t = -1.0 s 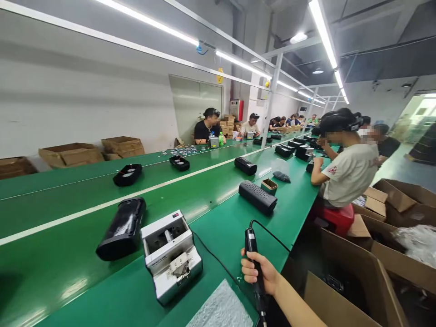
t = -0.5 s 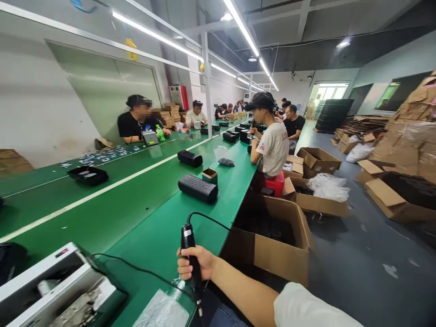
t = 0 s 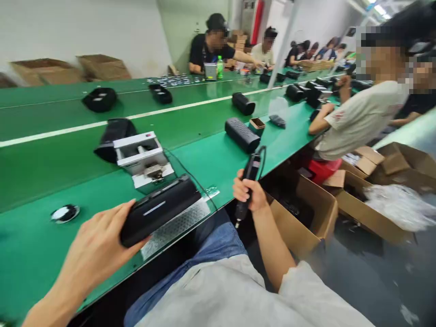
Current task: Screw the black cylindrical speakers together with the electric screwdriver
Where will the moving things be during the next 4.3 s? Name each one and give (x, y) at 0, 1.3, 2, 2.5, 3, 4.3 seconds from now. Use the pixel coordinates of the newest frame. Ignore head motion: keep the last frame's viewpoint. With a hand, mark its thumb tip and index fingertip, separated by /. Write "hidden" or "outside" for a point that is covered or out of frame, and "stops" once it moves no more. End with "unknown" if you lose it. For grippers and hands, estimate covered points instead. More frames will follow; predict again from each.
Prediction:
black electric screwdriver: (248, 184) (90, 108) outside (23, 174) (18, 176) (77, 108)
black cylindrical speaker: (161, 211) (166, 222) (166, 221) (166, 223) (167, 225) (171, 221)
left hand: (151, 227)/(145, 196) (160, 249)/(130, 216) (162, 249)/(133, 216) (159, 249)/(137, 220) (157, 242)/(140, 220) (160, 248)/(138, 220)
right hand: (238, 178)/(235, 179) (50, 118)/(88, 118) outside outside/(34, 194) outside/(11, 200) (29, 124)/(84, 122)

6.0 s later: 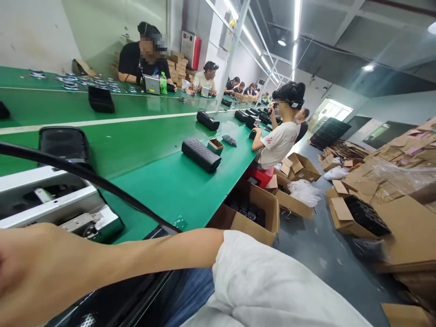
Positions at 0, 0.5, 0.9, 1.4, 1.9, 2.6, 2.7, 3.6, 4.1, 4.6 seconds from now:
black electric screwdriver: outside outside (150, 171) (162, 173) (126, 168) (9, 154) (55, 166) (108, 199) (104, 208) (26, 187)
black cylindrical speaker: (120, 306) (126, 301) (135, 313) (132, 304) (129, 292) stops

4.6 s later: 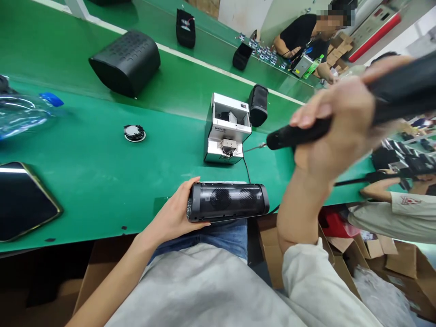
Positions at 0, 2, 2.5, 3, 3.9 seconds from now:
black electric screwdriver: (358, 107) (339, 145) (340, 145) outside (305, 67)
right hand: (346, 72)/(364, 92) (314, 144)/(314, 153) (318, 144)/(313, 148) outside/(389, 96) (269, 55)/(271, 77)

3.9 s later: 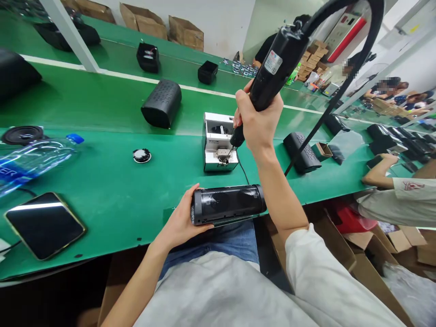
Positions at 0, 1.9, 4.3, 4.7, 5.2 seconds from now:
black electric screwdriver: (264, 86) hidden (300, 189) (281, 85) (289, 105)
right hand: (236, 84)/(243, 96) (237, 172)/(265, 144) (248, 208)/(259, 186) (248, 80)/(260, 90) (250, 99)/(269, 101)

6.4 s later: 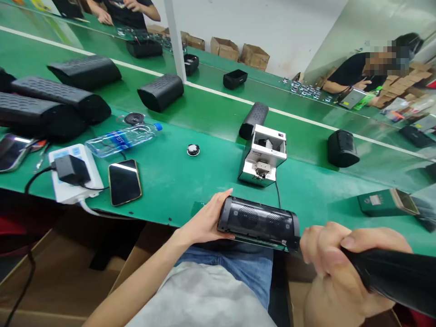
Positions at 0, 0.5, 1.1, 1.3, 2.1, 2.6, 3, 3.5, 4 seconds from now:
black electric screwdriver: (375, 268) outside (341, 113) outside outside outside outside outside (353, 100)
black cylindrical speaker: (259, 223) (258, 220) (257, 220) (257, 218) (255, 218) (251, 215) (252, 213) (255, 220) (256, 219)
left hand: (233, 237)/(232, 190) (231, 231)/(232, 188) (232, 230)/(232, 187) (231, 229)/(232, 187) (235, 231)/(229, 185) (238, 232)/(227, 184) (238, 229)/(227, 181) (232, 229)/(230, 187) (232, 230)/(231, 187)
right hand: (324, 241)/(352, 250) outside (308, 110)/(312, 117) (361, 125)/(376, 133) outside unknown

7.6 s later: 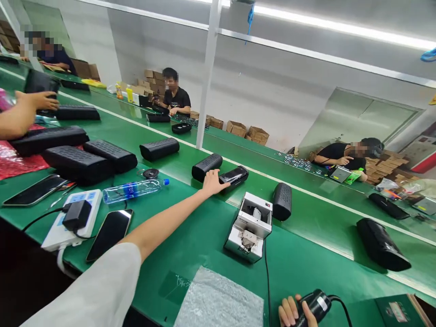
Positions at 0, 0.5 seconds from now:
left hand: (226, 176)/(220, 170) (218, 164)/(215, 160)

